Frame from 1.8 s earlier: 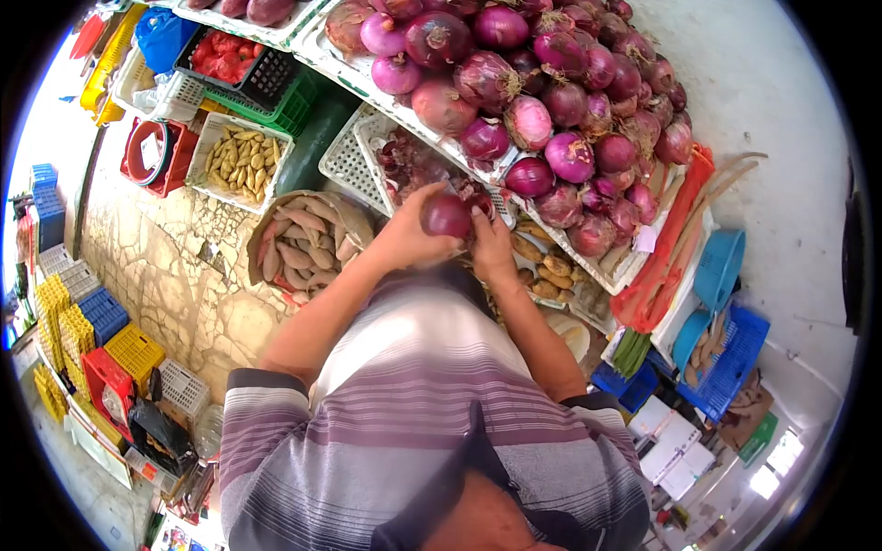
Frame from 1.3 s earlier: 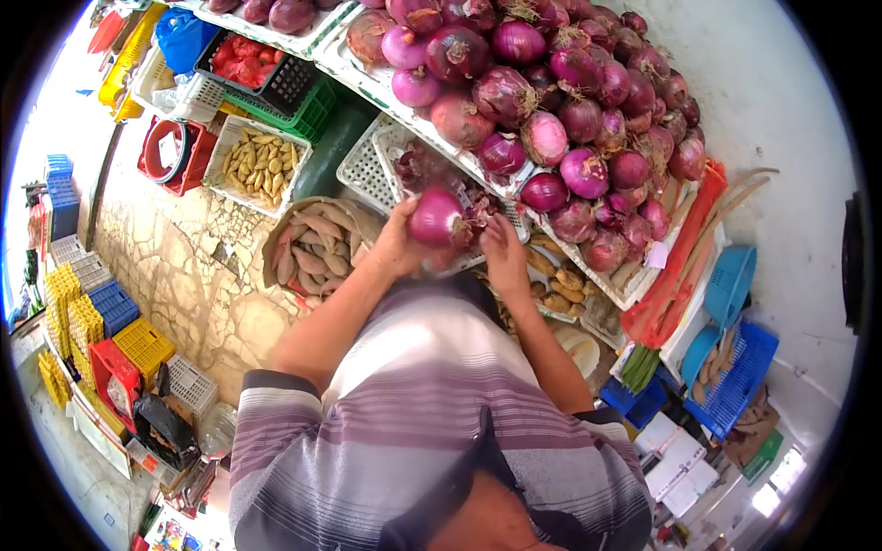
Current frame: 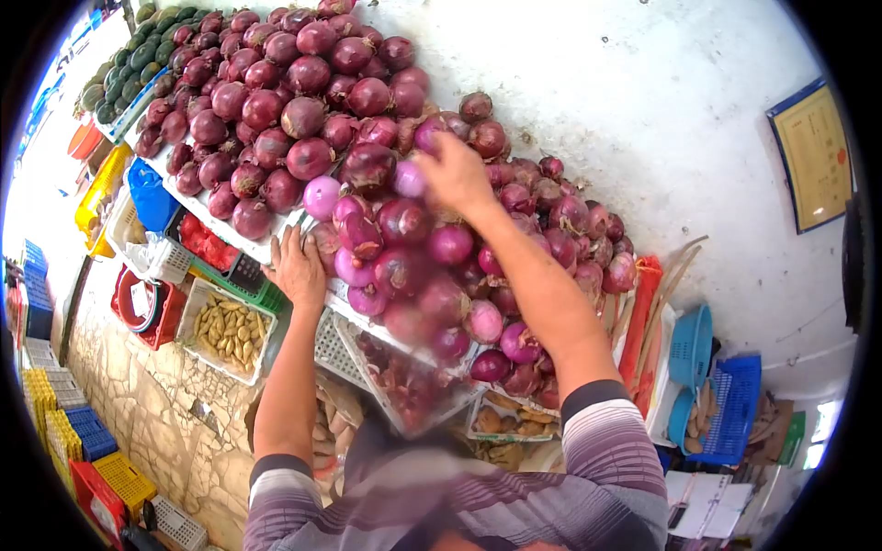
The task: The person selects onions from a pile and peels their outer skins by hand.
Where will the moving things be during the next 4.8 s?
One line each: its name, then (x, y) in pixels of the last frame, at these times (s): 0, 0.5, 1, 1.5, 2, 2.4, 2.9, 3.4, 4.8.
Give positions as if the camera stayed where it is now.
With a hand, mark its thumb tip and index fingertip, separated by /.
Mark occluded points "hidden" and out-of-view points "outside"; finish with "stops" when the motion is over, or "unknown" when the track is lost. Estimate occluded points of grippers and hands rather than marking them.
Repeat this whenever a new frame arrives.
dark red onion with loose skin: (487, 138) (484, 133) (499, 174) (409, 405) (404, 397) hidden hidden hidden hidden
orange-red onion: hidden hidden hidden hidden hidden hidden hidden (492, 168) (429, 144)
dusty brown onion: (475, 106) (475, 106) (475, 106) (475, 106) (475, 106) (475, 106) (475, 106) (475, 106) (490, 144)
right hand: (417, 156)/(435, 137) (472, 138)/(500, 124) (520, 158)/(500, 157) (404, 420)/(410, 384) (410, 416)/(406, 392) (537, 198)/(538, 178) (492, 183)/(499, 158) (491, 180)/(498, 158) (488, 155)/(510, 164)

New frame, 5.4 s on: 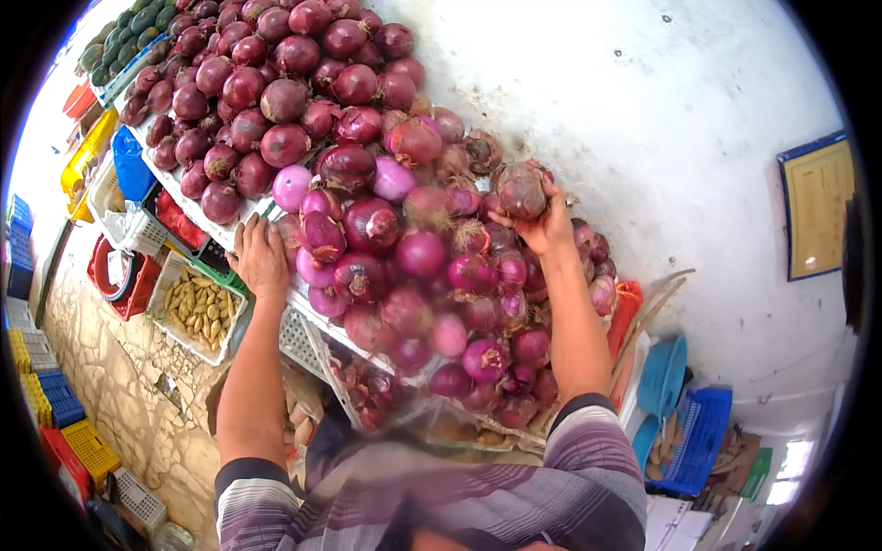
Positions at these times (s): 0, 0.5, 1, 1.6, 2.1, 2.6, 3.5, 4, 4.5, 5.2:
dusty brown onion: (521, 191) (469, 195) (452, 161) (452, 161) (452, 161) (452, 161) (452, 161) (452, 161) hidden hidden
large onion with flaky tan skin: (480, 152) (480, 152) (480, 152) (476, 145) (480, 151) (491, 157) (399, 399) (381, 433) (390, 432) (394, 451)
right hand: (541, 179)/(524, 167) (488, 178)/(486, 172) (515, 134)/(516, 138) (473, 154)/(490, 144) (478, 164)/(493, 153) (488, 161)/(496, 146) (413, 406)/(421, 353) (389, 439)/(391, 391) (394, 446)/(404, 402) (419, 455)/(411, 414)

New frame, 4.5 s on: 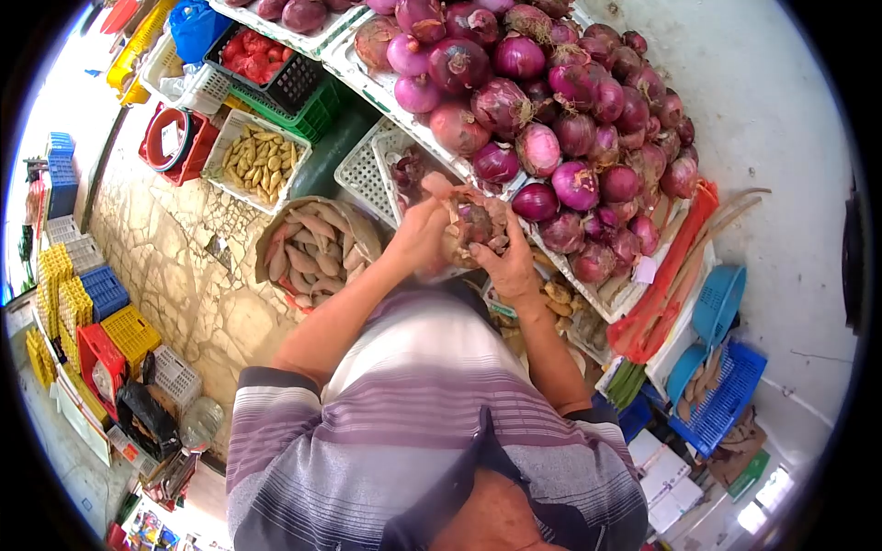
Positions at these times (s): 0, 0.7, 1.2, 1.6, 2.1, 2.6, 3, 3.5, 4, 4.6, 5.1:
large onion with flaky tan skin: (471, 229) (469, 260) (473, 266) (465, 259) (458, 254) (461, 240) (469, 239) (469, 239) (464, 237) (459, 240) (454, 241)
left hand: (444, 213)/(460, 207) (436, 196)/(442, 209) (451, 204)/(445, 196) (465, 226)/(476, 228) (460, 245)/(469, 226) (458, 239)/(460, 210) (466, 239)/(468, 211) (465, 232)/(464, 210) (456, 227)/(455, 213) (449, 219)/(452, 216) (445, 222)/(454, 220)
right hand: (472, 248)/(491, 199) (497, 269)/(491, 227) (492, 273)/(492, 243) (482, 255)/(485, 230) (497, 231)/(494, 225) (489, 255)/(499, 238) (464, 253)/(496, 220) (457, 256)/(499, 225) (451, 258)/(491, 223) (448, 258)/(484, 223) (448, 261)/(478, 226)

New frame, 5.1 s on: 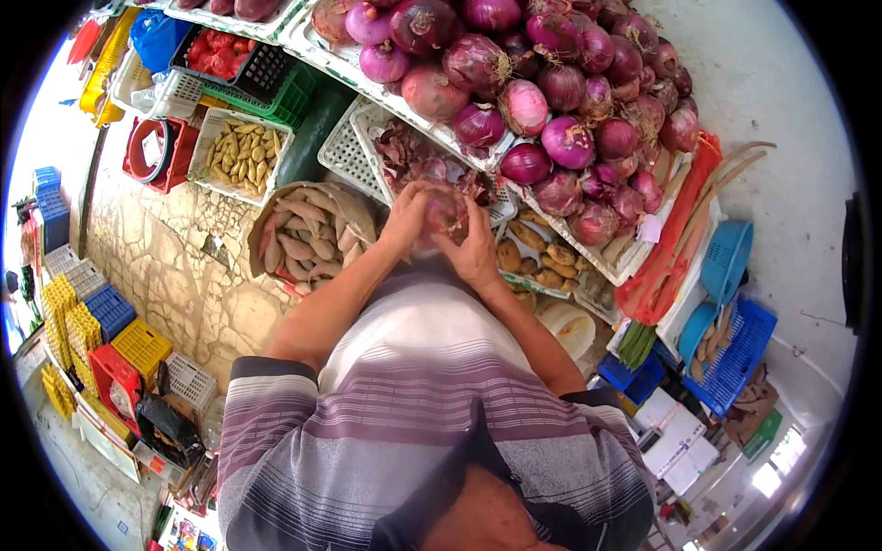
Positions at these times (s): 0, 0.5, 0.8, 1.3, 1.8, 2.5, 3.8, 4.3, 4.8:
large onion with flaky tan skin: (441, 214) (441, 216) (439, 210) (435, 206) (437, 207) (421, 197) (436, 219) (436, 218) (437, 226)
left hand: (430, 193)/(440, 191) (422, 188)/(438, 186) (414, 182)/(430, 179) (416, 183)/(424, 174) (413, 185)/(422, 174) (402, 183)/(417, 178) (431, 201)/(431, 181) (433, 197)/(438, 182) (440, 203)/(445, 194)
right hand: (437, 235)/(466, 195) (468, 207)/(470, 194) (482, 201)/(483, 194) (450, 206)/(459, 201) (471, 211)/(471, 213) (493, 229)/(490, 229) (464, 214)/(463, 192) (457, 215)/(465, 189) (460, 205)/(453, 196)

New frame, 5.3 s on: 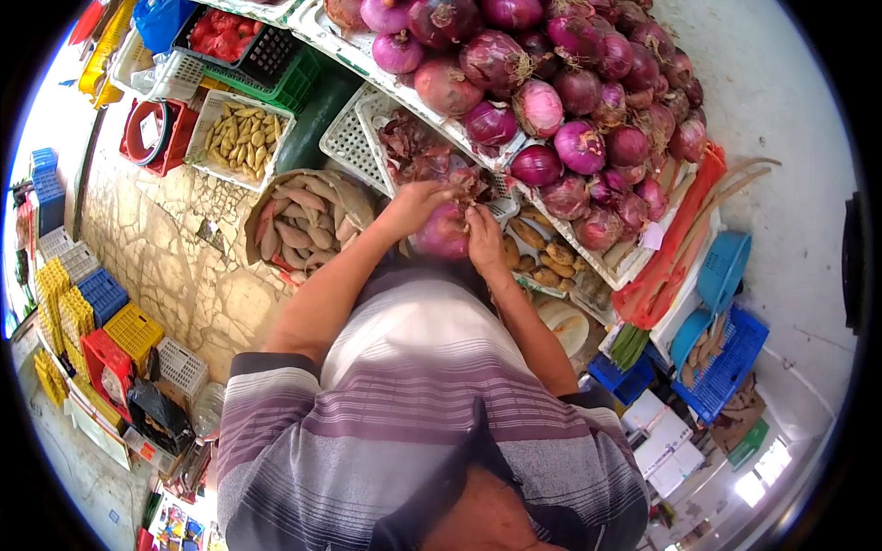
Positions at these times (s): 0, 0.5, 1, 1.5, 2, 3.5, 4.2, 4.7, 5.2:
large onion with flaky tan skin: (444, 230) (457, 226) (457, 218) (449, 222) (450, 203) (441, 200) (442, 201) (451, 208) (452, 214)
left hand: (446, 193)/(448, 190) (445, 173)/(438, 159) (455, 197)/(459, 195) (449, 194)/(461, 197) (447, 188)/(454, 179) (436, 191)/(435, 176) (431, 188)/(438, 176) (445, 202)/(450, 182) (454, 206)/(447, 185)
right hand: (470, 210)/(460, 202) (488, 212)/(478, 206) (490, 204)/(482, 198) (466, 219)/(471, 206) (483, 210)/(487, 205) (477, 198)/(478, 196) (490, 204)/(486, 200) (476, 206)/(472, 186) (480, 203)/(462, 185)

